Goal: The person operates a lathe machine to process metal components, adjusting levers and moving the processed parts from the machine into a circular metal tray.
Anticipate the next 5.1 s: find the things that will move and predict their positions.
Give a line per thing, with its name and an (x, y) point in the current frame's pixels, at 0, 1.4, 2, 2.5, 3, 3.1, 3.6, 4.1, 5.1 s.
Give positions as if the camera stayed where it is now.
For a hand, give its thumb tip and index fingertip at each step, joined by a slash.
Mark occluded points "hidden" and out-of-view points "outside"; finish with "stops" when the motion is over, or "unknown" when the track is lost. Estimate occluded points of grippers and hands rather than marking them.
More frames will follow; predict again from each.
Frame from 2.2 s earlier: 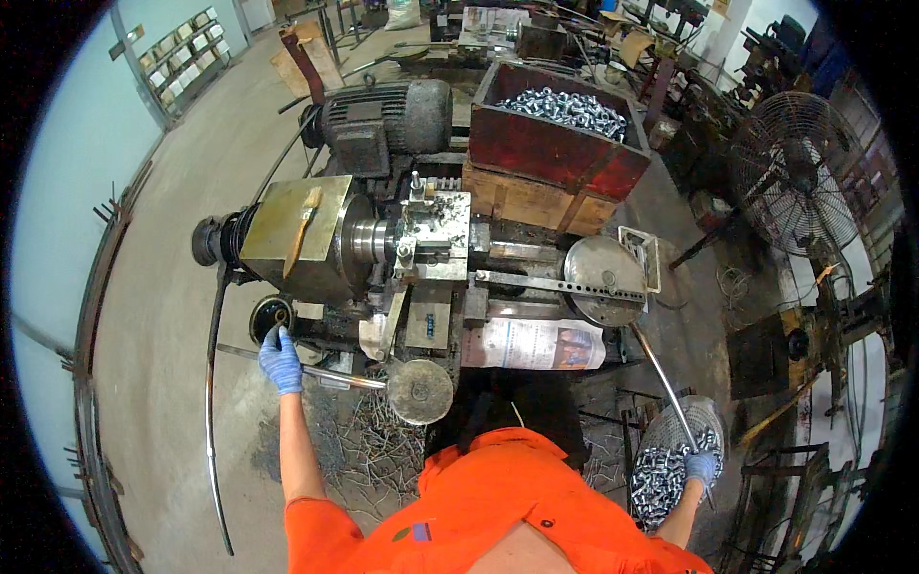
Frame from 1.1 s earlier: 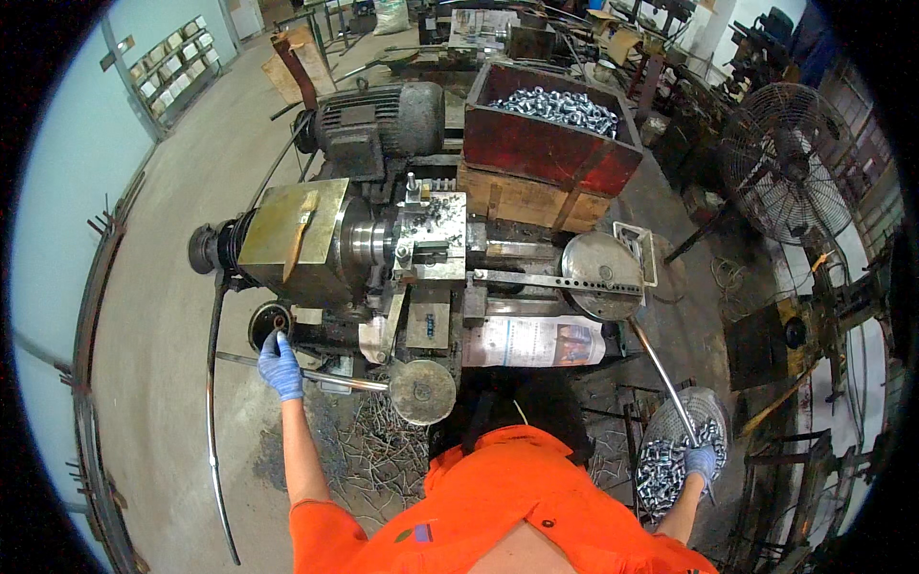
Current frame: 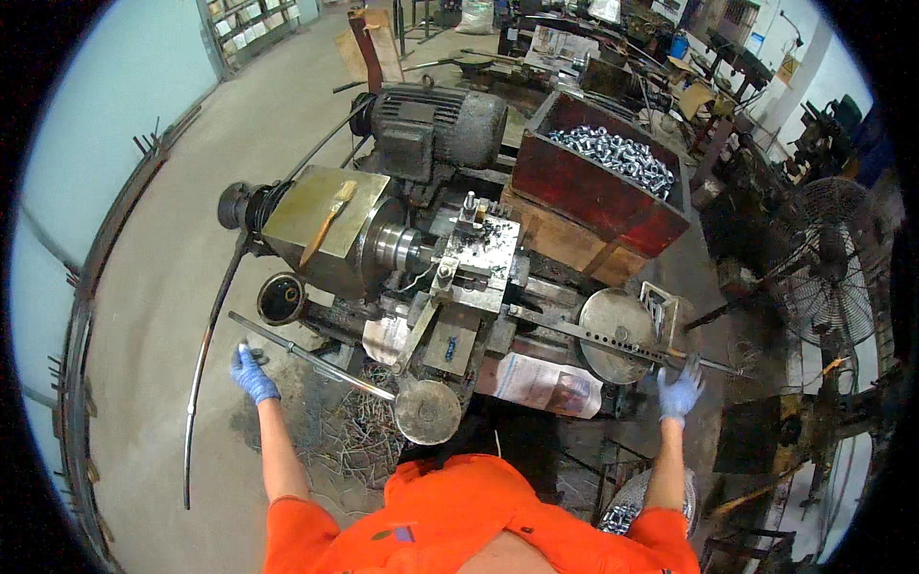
long curved clamping lever: (202, 352) (203, 352) (227, 368) (235, 365) (225, 373) stops
wooden-handled brush: (327, 222) (327, 222) (327, 222) (327, 222) (327, 222) (329, 221) (363, 272) (408, 285) hidden
small shiny metal component: (432, 254) hidden (442, 237) (439, 244) hidden hidden hidden hidden hidden
left hand: (244, 344)/(249, 341) (217, 354)/(217, 347) (228, 380)/(230, 396) (246, 376)/(234, 379) (309, 255)/(284, 225) (335, 251)/(315, 225) (372, 284)/(373, 260) (403, 300)/(404, 287) (261, 232)/(256, 215)
right hand: (665, 372)/(692, 360) (438, 227)/(454, 228) (404, 269)/(433, 255) (409, 260)/(438, 253) (587, 199)/(611, 171) (587, 249)/(606, 229) (592, 362)/(603, 354) (591, 379)/(601, 370) (679, 510)/(675, 527)

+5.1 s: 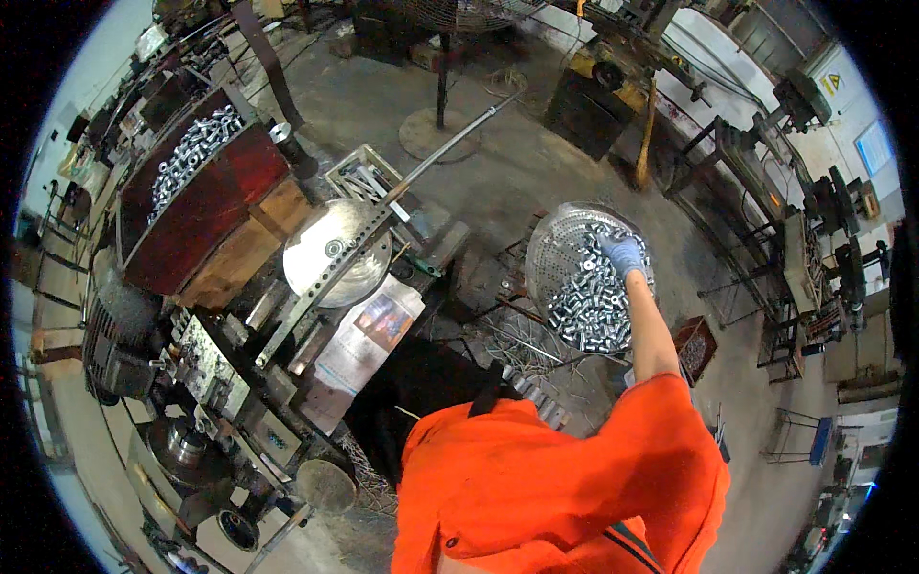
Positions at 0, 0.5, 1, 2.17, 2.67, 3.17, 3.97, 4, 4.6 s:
steel feed lever on large disc: (452, 141) (452, 141) (452, 141) (452, 141) (452, 141) (452, 141) (451, 145) (453, 141) (498, 155)
small shiny metal component: hidden (558, 240) (569, 196) (200, 382) (190, 392) (199, 370) (213, 387) stops
left hand: (170, 554)/(161, 548) (185, 565)/(179, 558) outside outside outside outside (300, 516)/(299, 519) (300, 520)/(299, 522) (242, 525)/(240, 527)
right hand: (598, 234)/(617, 243) (551, 242)/(564, 247) (568, 198)/(555, 198) (180, 434)/(195, 405) (170, 441)/(187, 419) (175, 427)/(184, 395) (395, 186)/(411, 180) (404, 176)/(418, 170) (468, 178)/(479, 160)

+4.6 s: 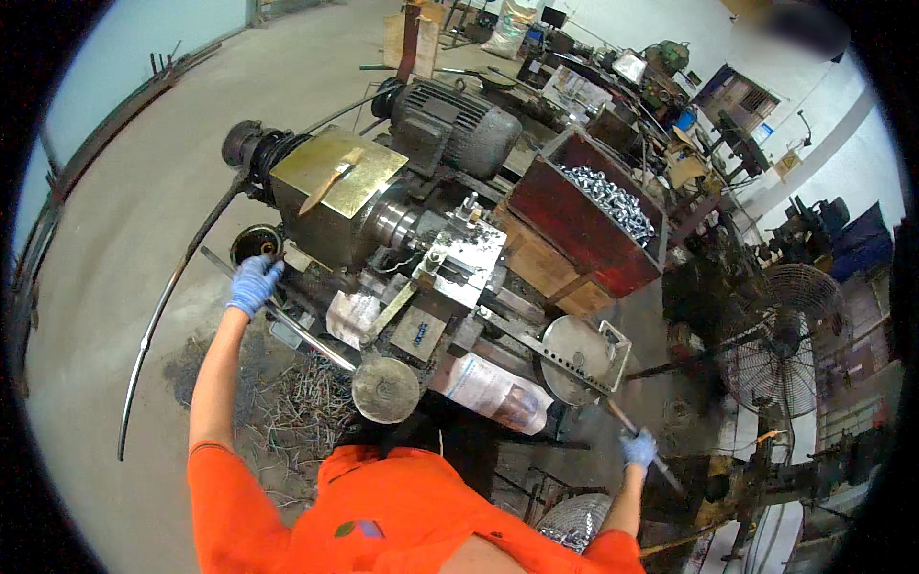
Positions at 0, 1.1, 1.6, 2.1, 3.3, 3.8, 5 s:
steel cross-slide lever with round hub: (287, 323) (286, 320) (286, 320) (282, 319) (267, 315) stops
steel feed lever on large disc: (642, 445) (605, 477) (604, 476) (594, 479) (583, 495) stops
right hand: (626, 432)/(640, 435) (604, 539)/(611, 545) (604, 534)/(612, 544) (599, 537)/(605, 542) (586, 547)/(594, 552) stops

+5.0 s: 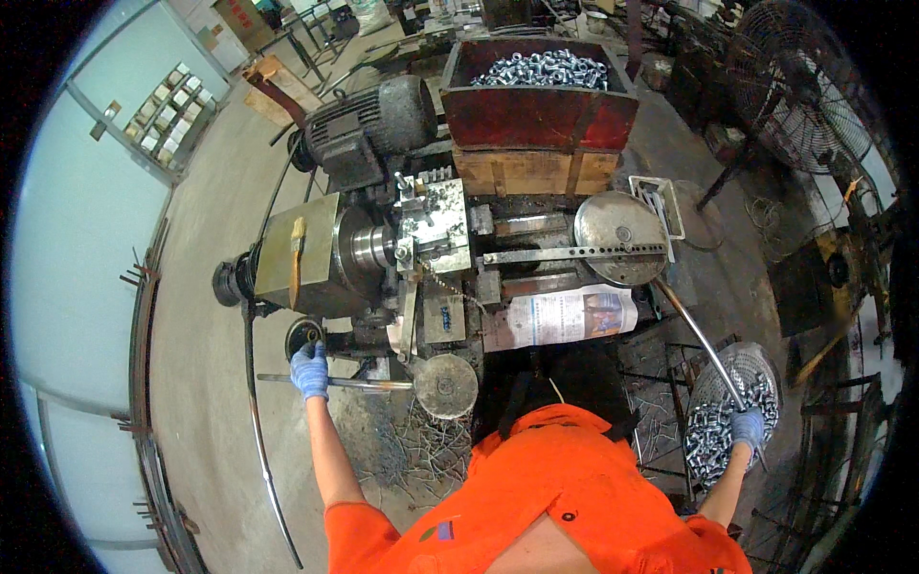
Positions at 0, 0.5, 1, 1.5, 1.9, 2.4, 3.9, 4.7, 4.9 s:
long curved clamping lever: (253, 412) (253, 412) (253, 412) (253, 412) (253, 412) (253, 412) (253, 412) (272, 410) (276, 405)
steel feed lever on large disc: (712, 359) (713, 357) (739, 281) (719, 220) stops
left hand: (319, 344)/(315, 346) (320, 344)/(315, 347) (321, 344)/(318, 350) (327, 346)/(324, 351) (327, 347)/(326, 349) (284, 394)/(288, 388) (379, 387)/(370, 385) (291, 434)/(293, 449) (303, 438)/(297, 450)
right hand: (737, 416)/(749, 415) (729, 401)/(741, 402) (723, 270)/(737, 262) (550, 314)/(544, 292) (517, 324)/(526, 285) (499, 315)/(497, 286) (665, 297)/(673, 294) (381, 275)/(396, 249) (381, 272)/(401, 248)

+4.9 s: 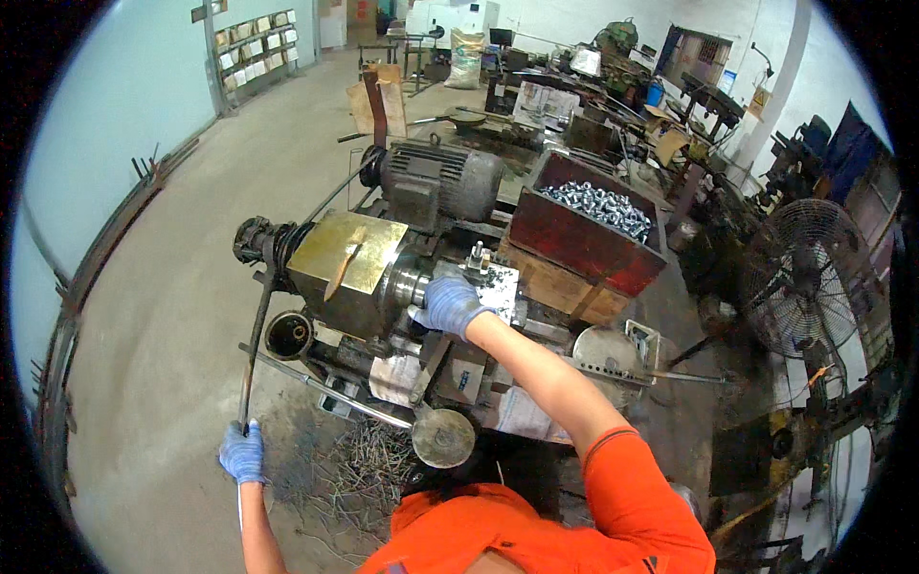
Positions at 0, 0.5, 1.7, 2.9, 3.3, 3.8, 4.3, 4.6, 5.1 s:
long curved clamping lever: (247, 380) (242, 400) stops
wooden-handled brush: (345, 261) (345, 261) (427, 321) (349, 262) stops
small shiny metal component: hidden hidden hidden (667, 526) (638, 515) (657, 465) (486, 392) (468, 381) (443, 296)
left hand: (254, 424)/(241, 432) (290, 329)/(265, 305) (427, 331)/(424, 322) (363, 365)/(355, 362) (367, 373)/(357, 377) (395, 362)/(398, 358) (477, 382)/(495, 395) (465, 372)/(465, 381) (242, 370)/(244, 365)
right hand: (414, 313)/(436, 302) (566, 225)/(581, 204) (581, 416)/(588, 411) (665, 518)/(668, 527) (637, 508)/(644, 519) (654, 465)/(656, 470) (484, 428)/(483, 413) (462, 414)/(462, 397) (425, 317)/(453, 310)

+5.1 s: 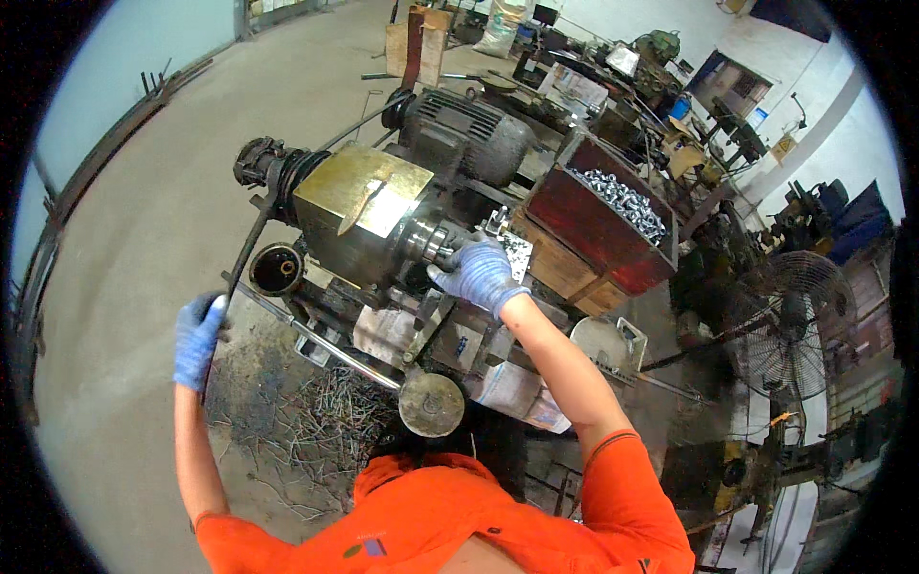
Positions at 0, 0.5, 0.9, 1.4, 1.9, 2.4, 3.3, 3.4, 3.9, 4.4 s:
long curved clamping lever: (218, 333) (211, 348) (206, 353) (165, 285) (248, 284) stops
steel feed lever on large disc: (671, 387) (671, 387) (671, 387) (671, 387) (671, 387) (681, 396) (625, 469) stops
left hand: (222, 302)/(225, 296) (191, 356)/(184, 352) (208, 382)/(199, 385) (150, 328)/(148, 319) (310, 356)/(299, 348) (268, 315)/(265, 315) (300, 287)/(295, 284) stops
right hand: (432, 272)/(460, 270) (425, 269)/(442, 270) (423, 271)/(445, 257) (422, 262)/(450, 263) (582, 335)/(590, 340) (649, 403)/(666, 391) (640, 526)/(648, 530) (633, 523)/(640, 527) stops

